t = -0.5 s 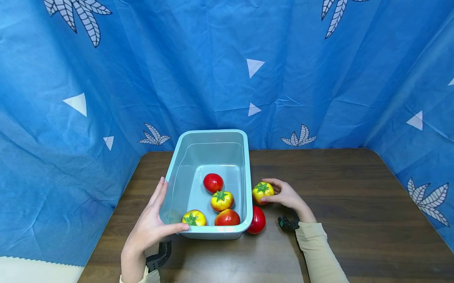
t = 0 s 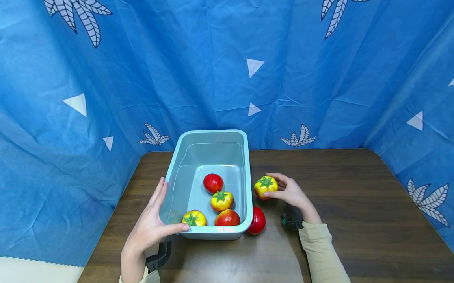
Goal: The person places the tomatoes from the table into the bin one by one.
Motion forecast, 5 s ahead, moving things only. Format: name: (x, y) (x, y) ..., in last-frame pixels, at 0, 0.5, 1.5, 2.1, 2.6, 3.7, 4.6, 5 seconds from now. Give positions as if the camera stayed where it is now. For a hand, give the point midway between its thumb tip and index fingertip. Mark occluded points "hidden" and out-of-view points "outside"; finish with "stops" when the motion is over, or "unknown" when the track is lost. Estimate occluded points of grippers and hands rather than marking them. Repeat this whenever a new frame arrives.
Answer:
yellow tomato with green top: (266, 187) (269, 182) (272, 179) (271, 182) (264, 186) (244, 198) (196, 187) (196, 187)
right hand: (266, 184) (270, 179) (274, 176) (273, 179) (266, 184) (244, 198) (254, 191) (263, 187)

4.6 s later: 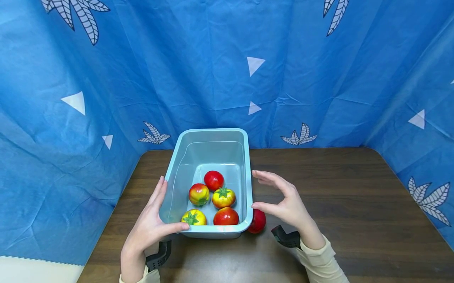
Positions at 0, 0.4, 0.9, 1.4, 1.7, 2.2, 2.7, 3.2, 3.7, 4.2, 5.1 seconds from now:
glossy red tomato: (257, 221) (257, 221) (257, 221) (257, 221) (257, 221) (256, 221) (259, 217) (264, 207) (272, 198) (276, 191) (264, 188)
right hand: (254, 191) (263, 186) (258, 191) (257, 206) (256, 212) (254, 220) (256, 216) (264, 207) (275, 198) (280, 190) (267, 185)

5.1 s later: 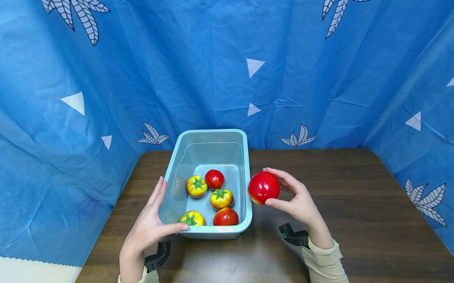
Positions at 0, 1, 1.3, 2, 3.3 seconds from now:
glossy red tomato: (264, 189) (245, 193) (241, 194) (234, 199) (230, 201)
right hand: (267, 186) (248, 193) (243, 194) (235, 199) (245, 194)

